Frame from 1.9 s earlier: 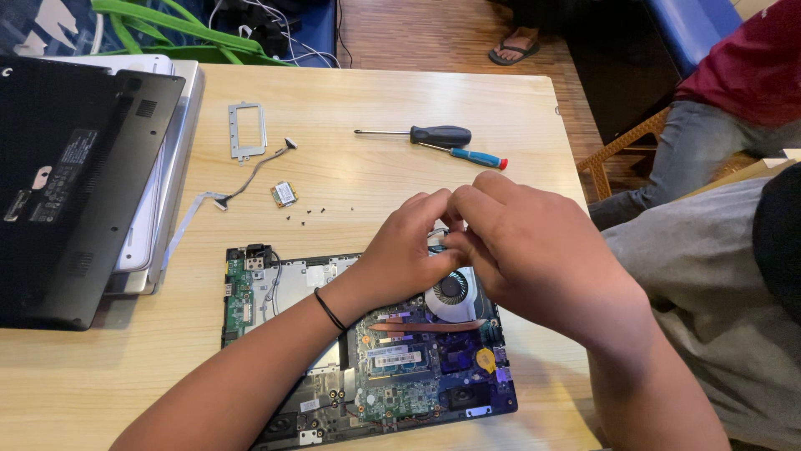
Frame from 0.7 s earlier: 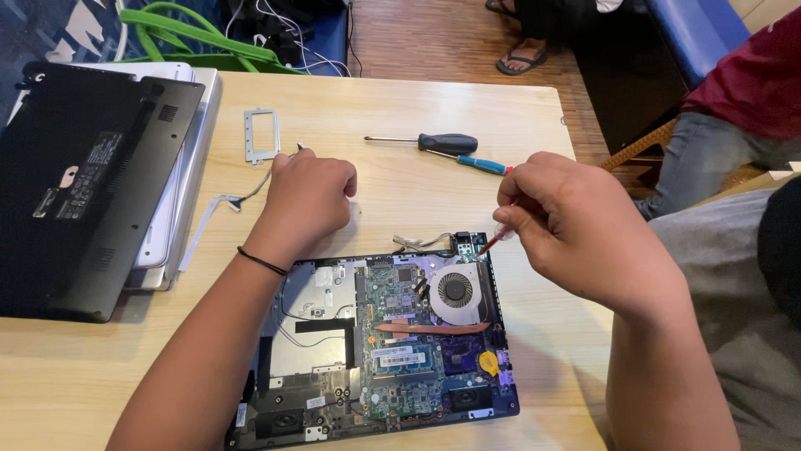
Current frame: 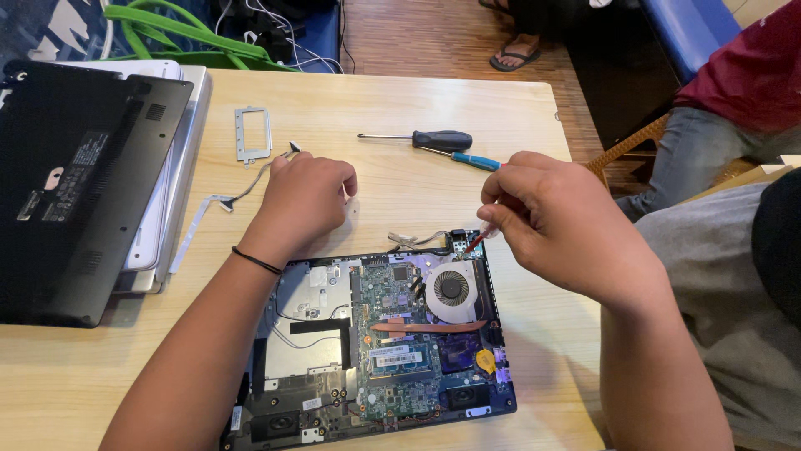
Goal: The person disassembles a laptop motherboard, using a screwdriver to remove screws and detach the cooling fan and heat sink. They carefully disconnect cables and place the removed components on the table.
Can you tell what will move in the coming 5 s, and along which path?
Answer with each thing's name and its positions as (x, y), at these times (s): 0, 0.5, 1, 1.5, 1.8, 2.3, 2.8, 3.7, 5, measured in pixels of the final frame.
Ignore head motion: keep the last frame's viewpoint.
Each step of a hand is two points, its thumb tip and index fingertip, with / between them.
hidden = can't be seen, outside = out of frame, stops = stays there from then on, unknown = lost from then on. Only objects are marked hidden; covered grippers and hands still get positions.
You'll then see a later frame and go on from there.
left hand: (327, 196)/(349, 200) (374, 197)/(379, 198) (438, 252)/(447, 244) (443, 262)/(447, 254) (441, 263)/(446, 255) (442, 261)/(447, 253) (442, 260)/(447, 253) (487, 241)/(491, 245) (473, 247)/(472, 243)
right hand: (492, 212)/(489, 217) (487, 212)/(502, 212) (487, 214)/(509, 225) (490, 214)/(507, 224) (490, 213)/(507, 222) (493, 214)/(508, 225) (490, 213)/(506, 227) (487, 238)/(489, 233) (468, 224)/(509, 228)

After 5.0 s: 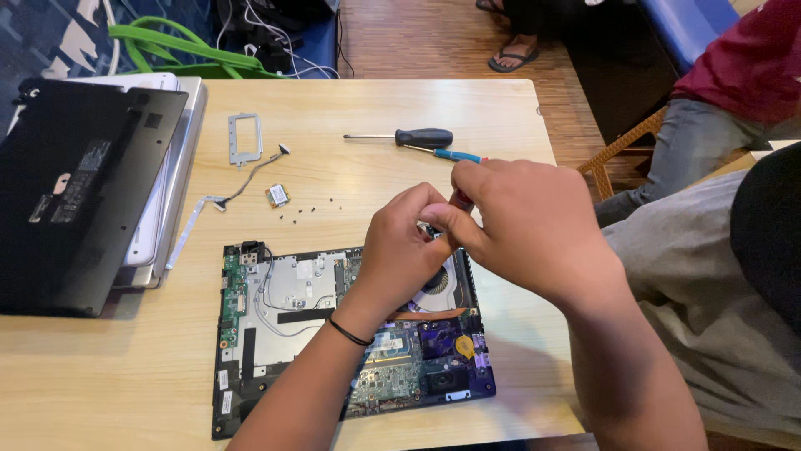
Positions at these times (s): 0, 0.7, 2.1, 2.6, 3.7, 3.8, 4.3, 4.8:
left hand: (443, 233)/(441, 229) (446, 224)/(461, 220) (419, 252)/(431, 245) (438, 250)/(435, 241) (429, 250)/(434, 237) (427, 248)/(432, 237) (408, 231)/(428, 227) (430, 240)/(438, 245)
right hand: (432, 209)/(474, 212) (474, 232)/(432, 215) (490, 174)/(485, 168) (487, 176)/(482, 169) (477, 174)/(479, 170) (474, 175)/(476, 168) (476, 173)/(480, 165) (476, 176)/(481, 163)

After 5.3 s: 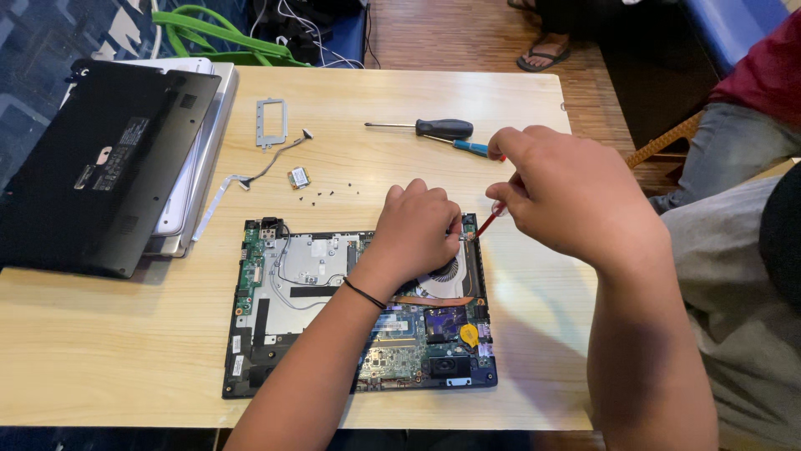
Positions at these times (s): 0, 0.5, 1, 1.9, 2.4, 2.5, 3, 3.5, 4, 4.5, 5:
left hand: (448, 231)/(450, 239) (448, 232)/(446, 236) (386, 198)/(387, 203) (411, 188)/(421, 189) (493, 208)/(487, 225) (490, 210)/(476, 217) (488, 212)/(505, 204) (487, 228)/(482, 210) (490, 209)/(498, 206) (488, 209)/(497, 197) (478, 190)/(487, 174)
right hand: (496, 192)/(501, 163) (495, 187)/(498, 157) (492, 182)/(492, 160) (491, 181)/(510, 161) (526, 215)/(493, 200) (530, 214)/(490, 206) (516, 206)/(499, 196) (516, 229)/(476, 212) (504, 191)/(506, 185) (486, 188)/(500, 189) (504, 194)/(490, 179)

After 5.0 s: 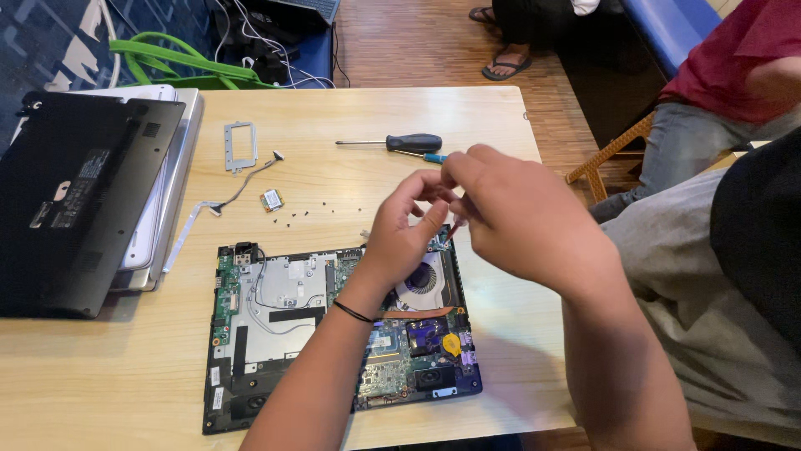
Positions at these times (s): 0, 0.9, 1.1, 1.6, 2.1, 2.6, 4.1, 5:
red screwdriver with clear and red handle: (458, 219) (485, 171) (489, 172) (509, 170) (509, 183) (519, 174) (508, 179) (511, 174)
silver laptop cooling fan: (421, 279) (421, 279) (421, 279) (421, 279) (421, 279) (421, 279) (419, 278) (381, 210)
left hand: (446, 204)/(453, 187) (325, 209)/(339, 214) (326, 207)/(336, 212) (420, 247)/(417, 250) (428, 250)/(423, 251) (422, 240)/(418, 242) (399, 279)/(390, 277) (356, 206)/(364, 187)
right hand: (470, 207)/(456, 192) (505, 152)/(499, 142) (507, 154)/(504, 142) (530, 151)/(525, 134) (517, 161)/(512, 146) (531, 154)/(528, 138) (550, 149)/(545, 157) (541, 153)/(543, 155)

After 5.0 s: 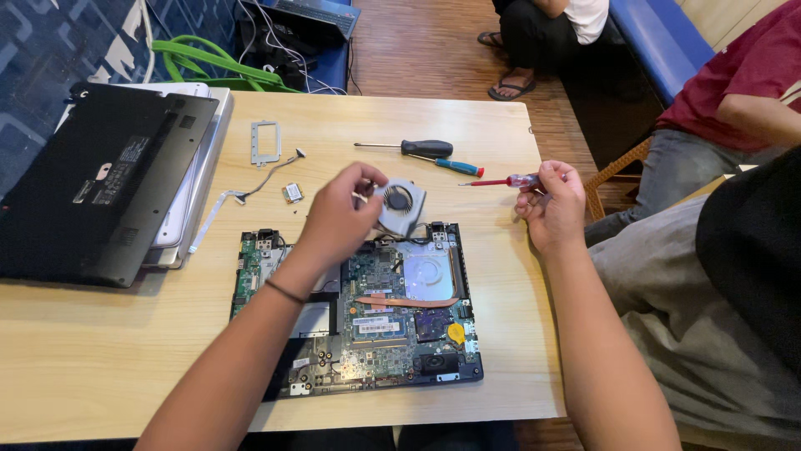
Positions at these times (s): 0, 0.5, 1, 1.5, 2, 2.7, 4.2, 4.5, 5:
red screwdriver with clear and red handle: (517, 182) (514, 181) (481, 197) (459, 233) (449, 238) (469, 225) (434, 262) (430, 267) (421, 275)
silver laptop cooling fan: (398, 204) (331, 163) (324, 173) stops
left hand: (376, 199)/(384, 183) (322, 172)/(320, 159) (329, 243)/(335, 230) (359, 309)/(356, 295) (368, 310)/(366, 295) (363, 301)/(355, 300) stops
right hand: (546, 163)/(548, 166) (532, 167)/(546, 161) (500, 180)/(516, 167) (474, 207)/(489, 183) (464, 210)/(472, 191) (487, 198)/(499, 179) (434, 253)/(454, 230) (430, 258)/(451, 237) (418, 273)/(438, 250)

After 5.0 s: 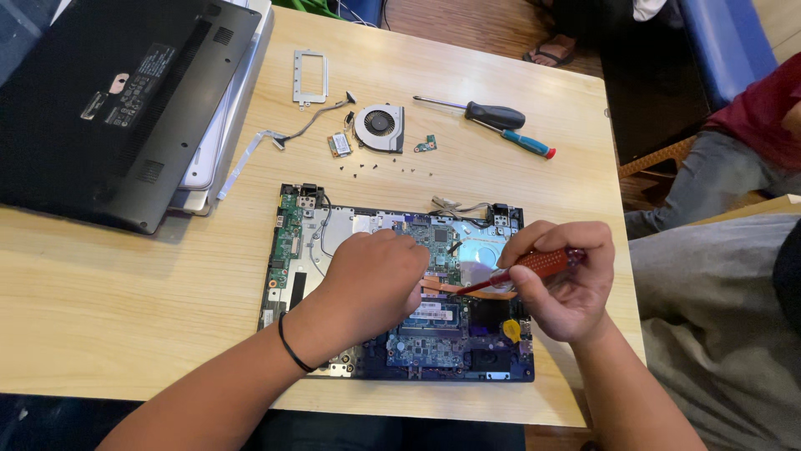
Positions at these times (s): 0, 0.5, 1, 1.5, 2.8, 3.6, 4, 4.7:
red screwdriver with clear and red handle: (513, 273) (476, 293) hidden hidden hidden (560, 189) (575, 201) (538, 231)
left hand: (410, 279)/(410, 273) (408, 280)/(406, 277) (455, 303)/(454, 299) (476, 313)/(469, 302) (474, 300)/(463, 295) (421, 291)/(427, 277) (423, 295)/(420, 271) (420, 287)/(432, 265)
right hand: (509, 269)/(540, 248) (480, 295)/(492, 296) (515, 320)/(430, 318) (510, 352)/(439, 318) (461, 300)/(484, 283) (592, 181)/(605, 165) (618, 189)/(623, 174) (582, 201)/(573, 187)

